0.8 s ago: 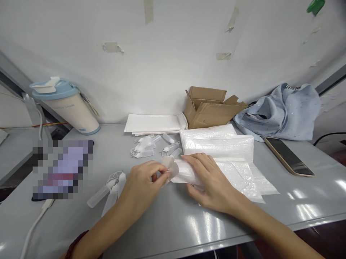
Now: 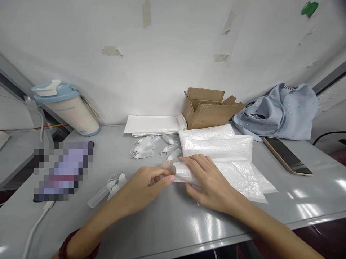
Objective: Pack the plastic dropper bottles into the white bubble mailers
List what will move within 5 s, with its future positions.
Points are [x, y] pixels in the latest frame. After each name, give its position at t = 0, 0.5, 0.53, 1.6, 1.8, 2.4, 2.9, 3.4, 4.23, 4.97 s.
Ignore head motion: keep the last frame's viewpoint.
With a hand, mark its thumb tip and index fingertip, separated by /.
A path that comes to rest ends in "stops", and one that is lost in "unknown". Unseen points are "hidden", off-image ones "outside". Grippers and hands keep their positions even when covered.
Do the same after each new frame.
white bubble mailer: [212, 174] [213, 175] [213, 175] [204, 172] [202, 170] [215, 175] [236, 168] [241, 175] stops
white bubble mailer: [155, 124] [155, 124] [155, 124] [155, 124] [155, 124] [155, 124] [155, 124] [155, 124] [156, 124] [159, 185]
left hand: [173, 175]/[175, 186] [176, 181]/[180, 177] [176, 183]/[181, 177] [172, 166]/[169, 175] [166, 158]/[162, 171] [172, 177]/[183, 175] [200, 172]/[197, 183] [183, 154]/[181, 162] [162, 130]/[161, 125] [157, 148]/[156, 151]
right hand: [189, 182]/[179, 161] [188, 184]/[178, 163] [188, 185]/[178, 163] [189, 184]/[183, 154] [198, 177]/[176, 164] [198, 174]/[189, 174] [217, 165]/[215, 168] [195, 166]/[196, 166] [189, 169]/[190, 169] [195, 161]/[201, 138]

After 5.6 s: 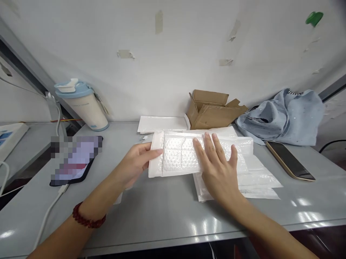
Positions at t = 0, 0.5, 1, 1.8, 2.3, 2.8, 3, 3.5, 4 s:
white bubble mailer: [196, 153] [195, 167] [192, 175] [195, 162] [196, 162] [194, 162] [193, 163] stops
translucent plastic dropper bottle: [131, 178] [131, 178] [131, 178] [131, 178] [131, 188] [131, 156] [143, 157] hidden hidden
translucent plastic dropper bottle: [110, 183] [110, 183] [110, 183] [110, 183] [110, 183] [110, 183] [110, 183] [110, 183] [125, 166]
left hand: [162, 146]/[169, 152] [176, 174]/[181, 162] [170, 182]/[169, 180] [136, 170]/[132, 168] [137, 172]/[135, 175] [132, 140]/[126, 139] [151, 153]/[146, 152] [134, 159]/[133, 159] [129, 167]/[132, 163]
right hand: [212, 162]/[196, 139] [189, 182]/[180, 153] [188, 190]/[183, 153] [195, 174]/[190, 150] [195, 170]/[192, 150] [193, 172]/[188, 151] [192, 173]/[187, 152] [193, 171]/[188, 151] [193, 171]/[190, 151]

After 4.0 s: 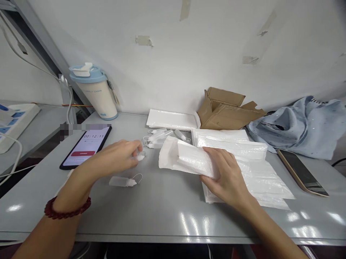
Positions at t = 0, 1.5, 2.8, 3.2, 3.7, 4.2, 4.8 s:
white bubble mailer: [207, 162] [208, 161] [208, 160] [209, 160] [209, 166] [209, 167] [211, 168]
translucent plastic dropper bottle: [122, 182] [122, 182] [137, 164] [156, 151] hidden hidden hidden
left hand: [137, 160]/[140, 156] [135, 182]/[140, 176] [143, 155]/[140, 151] [147, 137]/[148, 131] [170, 157]/[175, 161] [168, 158]/[175, 164] [172, 165]/[181, 168]
right hand: [203, 172]/[203, 150] [204, 170]/[205, 149] [205, 169]/[205, 149] [205, 169]/[205, 149] [203, 173]/[200, 154] stops

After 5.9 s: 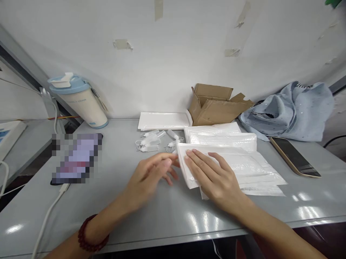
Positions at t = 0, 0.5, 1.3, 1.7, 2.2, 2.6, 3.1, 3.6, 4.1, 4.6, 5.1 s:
white bubble mailer: [222, 165] [231, 172] [251, 165] [257, 167] [272, 170] [272, 170] [272, 170] [272, 170] [272, 170] [272, 170] hidden
white bubble mailer: [164, 121] [164, 121] [164, 121] [164, 121] [166, 119] [165, 117] [161, 153] [210, 147] [203, 171] [214, 164] [225, 156]
left hand: [172, 162]/[182, 158] [176, 176]/[186, 171] [211, 163]/[204, 175] [179, 130]/[175, 136] [168, 128]/[168, 122] [169, 125]/[168, 119] [166, 131]/[171, 127] [154, 127]/[173, 140] [170, 177]/[167, 176] unknown
right hand: [198, 170]/[186, 160] [204, 181]/[191, 179] [211, 154]/[219, 159] [211, 151]/[215, 152] [215, 150]/[216, 154] [213, 149]/[215, 154] [209, 154]/[213, 136] [234, 152]/[222, 158] [193, 192]/[187, 159] [195, 180]/[194, 150] [203, 166]/[203, 142]

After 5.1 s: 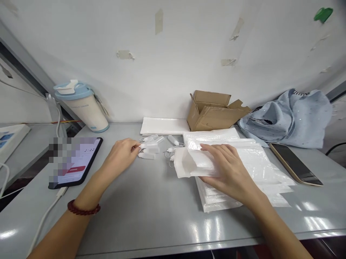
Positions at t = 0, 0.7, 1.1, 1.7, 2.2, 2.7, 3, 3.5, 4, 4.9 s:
white bubble mailer: [222, 162] [216, 165] [215, 167] [215, 162] [216, 160] [218, 162] [218, 163] [218, 166] stops
translucent plastic dropper bottle: [150, 148] [178, 171] hidden hidden hidden hidden hidden hidden hidden hidden
translucent plastic dropper bottle: [147, 155] [147, 155] [147, 155] [153, 162] [172, 164] [172, 164] [178, 167] hidden hidden hidden
left hand: [140, 147]/[142, 150] [170, 171]/[175, 179] [172, 169]/[178, 171] [156, 163]/[160, 160] [173, 168]/[174, 159] [172, 162]/[174, 160] [178, 170]/[173, 166] [181, 175]/[185, 166] [180, 177]/[188, 179] [168, 177]/[186, 180]
right hand: [200, 172]/[200, 148] [196, 175]/[194, 152] [196, 178]/[192, 155] [200, 174]/[199, 151] [201, 171]/[201, 150] [199, 174]/[199, 152] [201, 174]/[198, 153] [201, 177]/[194, 157] [198, 178]/[192, 158] [197, 179]/[190, 161]

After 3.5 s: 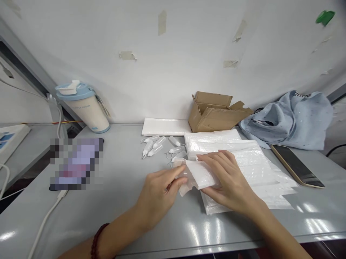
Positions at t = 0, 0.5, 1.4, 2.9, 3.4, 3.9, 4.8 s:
white bubble mailer: [223, 169] [223, 170] [224, 171] [233, 166] [236, 162] [233, 170] [223, 176]
translucent plastic dropper bottle: [155, 150] [155, 150] [155, 150] [180, 172] [177, 164] [179, 168] hidden
left hand: [184, 177]/[188, 168] [183, 179]/[191, 181] [171, 179]/[189, 182] [185, 175]/[184, 168] [182, 166]/[176, 163] [181, 172]/[177, 168] [171, 176]/[182, 178]
right hand: [204, 179]/[197, 159] [202, 180]/[195, 160] [200, 181]/[193, 163] [204, 171]/[203, 154] [215, 166]/[209, 168] [208, 183]/[198, 183] [214, 194]/[199, 193]

